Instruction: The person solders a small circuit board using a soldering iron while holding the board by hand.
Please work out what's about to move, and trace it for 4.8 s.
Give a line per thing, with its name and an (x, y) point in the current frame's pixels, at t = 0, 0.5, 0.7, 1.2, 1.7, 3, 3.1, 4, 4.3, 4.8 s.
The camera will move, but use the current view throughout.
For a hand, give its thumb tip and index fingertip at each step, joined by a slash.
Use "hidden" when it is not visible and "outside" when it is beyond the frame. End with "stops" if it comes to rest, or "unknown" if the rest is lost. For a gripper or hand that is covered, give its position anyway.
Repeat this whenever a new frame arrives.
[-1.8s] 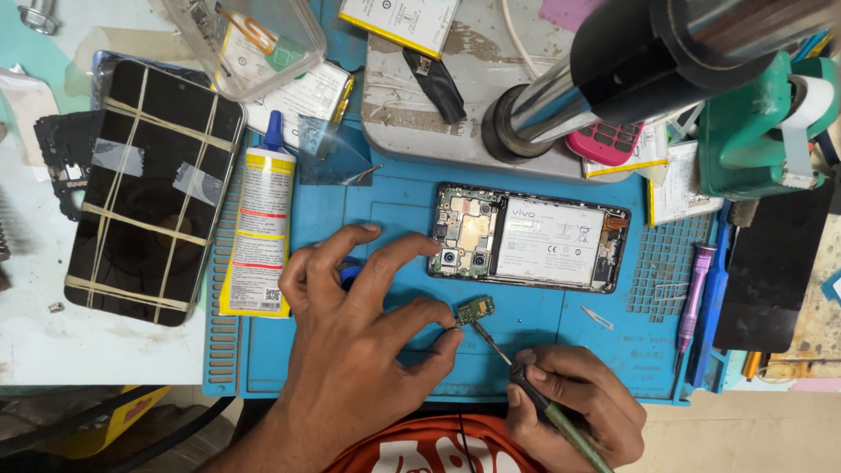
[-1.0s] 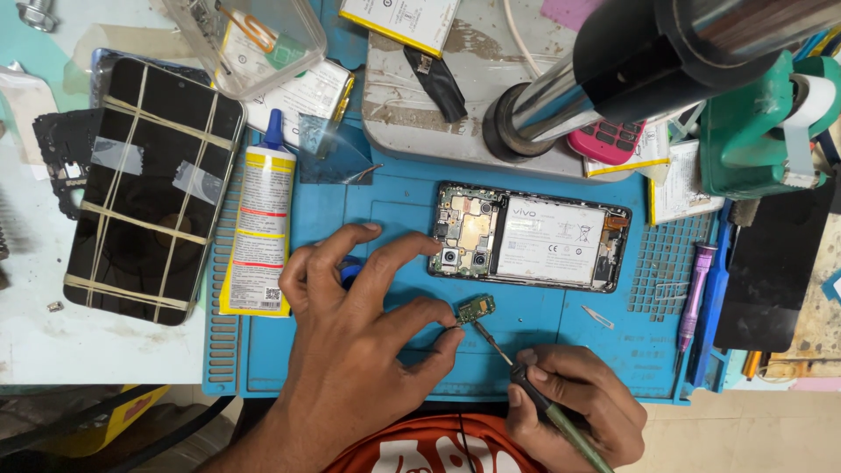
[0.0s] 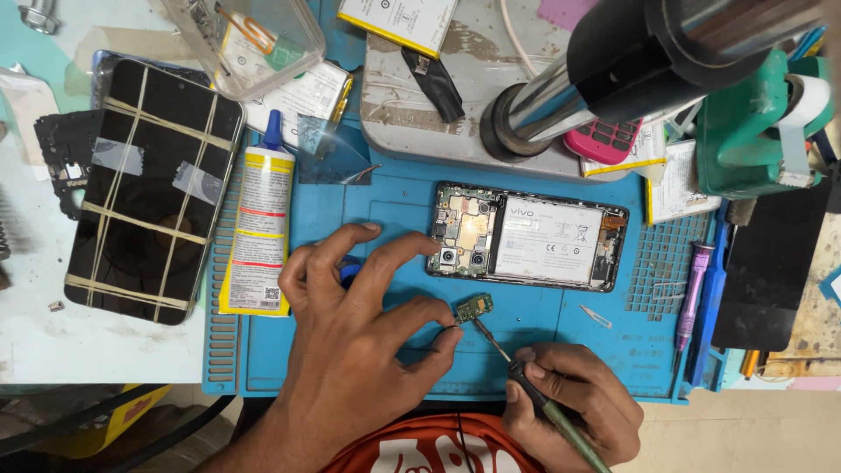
soldering iron with green handle: (522, 377) (521, 377) (521, 377) (521, 377) (522, 377) (544, 375) (546, 377) (525, 382) stops
right hand: (508, 372)/(536, 369) (506, 373)/(536, 371) (507, 373)/(536, 372) (506, 373)/(536, 371) (507, 374)/(536, 371) (534, 390)/(560, 393) (537, 388)/(559, 393) (509, 392)/(534, 396) stops

